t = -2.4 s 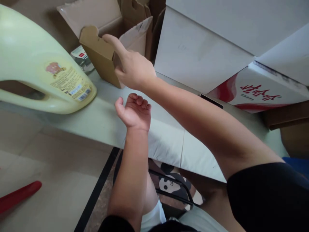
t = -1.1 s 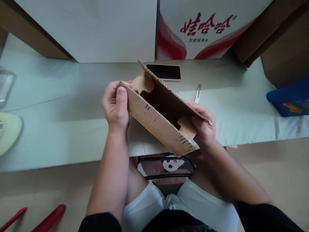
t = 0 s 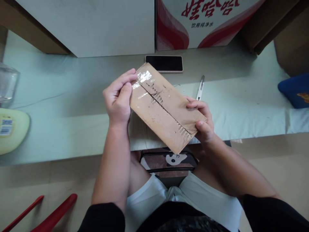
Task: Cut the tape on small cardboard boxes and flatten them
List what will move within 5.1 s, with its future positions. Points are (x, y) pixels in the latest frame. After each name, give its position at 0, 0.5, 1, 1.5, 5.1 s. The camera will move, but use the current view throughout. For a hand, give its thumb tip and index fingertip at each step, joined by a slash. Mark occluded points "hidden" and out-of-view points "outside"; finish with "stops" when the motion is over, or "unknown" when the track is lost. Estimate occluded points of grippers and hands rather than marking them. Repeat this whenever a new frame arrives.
small taped cardboard box: (165, 107) (165, 107) (152, 103) (145, 61) (155, 85)
left hand: (130, 81)/(136, 78) (129, 82)/(135, 80) (107, 81)/(112, 77) (123, 84)/(136, 86) unknown
right hand: (195, 124)/(186, 109) (198, 117)/(187, 104) (198, 110)/(181, 101) (184, 126)/(182, 98) (190, 112)/(184, 100)

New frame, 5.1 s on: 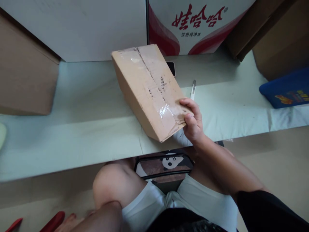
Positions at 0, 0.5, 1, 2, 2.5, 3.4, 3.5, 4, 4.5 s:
small taped cardboard box: (151, 90) (151, 91) (145, 94) (143, 96) stops
white utility knife: (193, 90) (193, 90) (193, 90) (194, 97) (188, 106) (184, 164) (177, 163) (174, 155) (169, 154)
right hand: (186, 116)/(180, 104) (186, 116)/(179, 104) (179, 119)/(173, 107) (186, 104)/(187, 96) (187, 112)/(186, 103) (185, 181)/(177, 160) (173, 180)/(168, 162) (164, 163)/(162, 150) (157, 160)/(160, 146)

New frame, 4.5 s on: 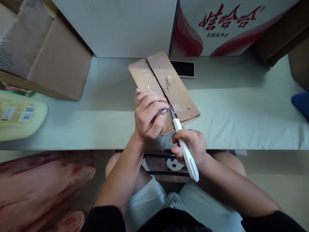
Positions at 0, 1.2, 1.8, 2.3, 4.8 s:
small taped cardboard box: (163, 90) (163, 90) (162, 90) (147, 94) (153, 94)
white utility knife: (184, 146) (235, 151) (201, 102) (195, 110) hidden
left hand: (161, 115)/(168, 111) (162, 115)/(167, 111) (160, 115)/(166, 112) (134, 111)/(141, 110) (113, 89)/(129, 95)
right hand: (170, 151)/(172, 141) (233, 163)/(217, 142) (191, 115)/(193, 103) (187, 113)/(182, 111) (218, 105)/(202, 104)

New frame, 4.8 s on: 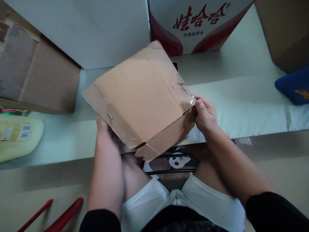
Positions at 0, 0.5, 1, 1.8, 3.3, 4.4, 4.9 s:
small taped cardboard box: (141, 98) (136, 87) (150, 88) (156, 93) (261, 16) stops
cardboard box with serrated flaps: (38, 71) (38, 71) (38, 71) (38, 71) (38, 71) (5, 111) (113, 118)
left hand: (100, 99)/(117, 102) (87, 101)/(101, 90) (103, 98)/(110, 96) (95, 100)/(102, 98) (96, 100)/(96, 104) unknown
right hand: (196, 101)/(185, 101) (184, 106)/(179, 109) (181, 106)/(181, 107) (177, 112)/(178, 105) (258, 39)/(268, 26) (14, 163)/outside (118, 131)/(123, 119)

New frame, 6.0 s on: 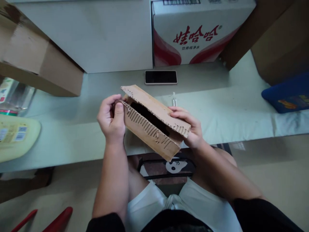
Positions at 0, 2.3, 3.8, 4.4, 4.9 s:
cardboard box with serrated flaps: (152, 122) (149, 79) (143, 111) stops
left hand: (119, 102)/(120, 97) (123, 97)/(138, 106) (138, 124)/(135, 128) (144, 123)/(152, 124) (144, 125)/(151, 128)
right hand: (173, 125)/(168, 117) (179, 120)/(171, 103) (171, 114)/(161, 113) (173, 115)/(164, 112) (173, 116)/(162, 113)

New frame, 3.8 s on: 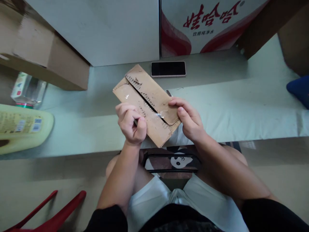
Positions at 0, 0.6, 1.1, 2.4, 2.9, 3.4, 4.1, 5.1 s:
white utility knife: (169, 93) (169, 93) (169, 93) (169, 93) (169, 93) (169, 93) (185, 99) (185, 150)
left hand: (143, 118)/(140, 122) (150, 117)/(157, 118) (149, 119)/(156, 123) (153, 120)/(161, 116) (153, 119)/(162, 116) (152, 119)/(160, 115) (151, 121)/(155, 121) (150, 123)/(153, 119)

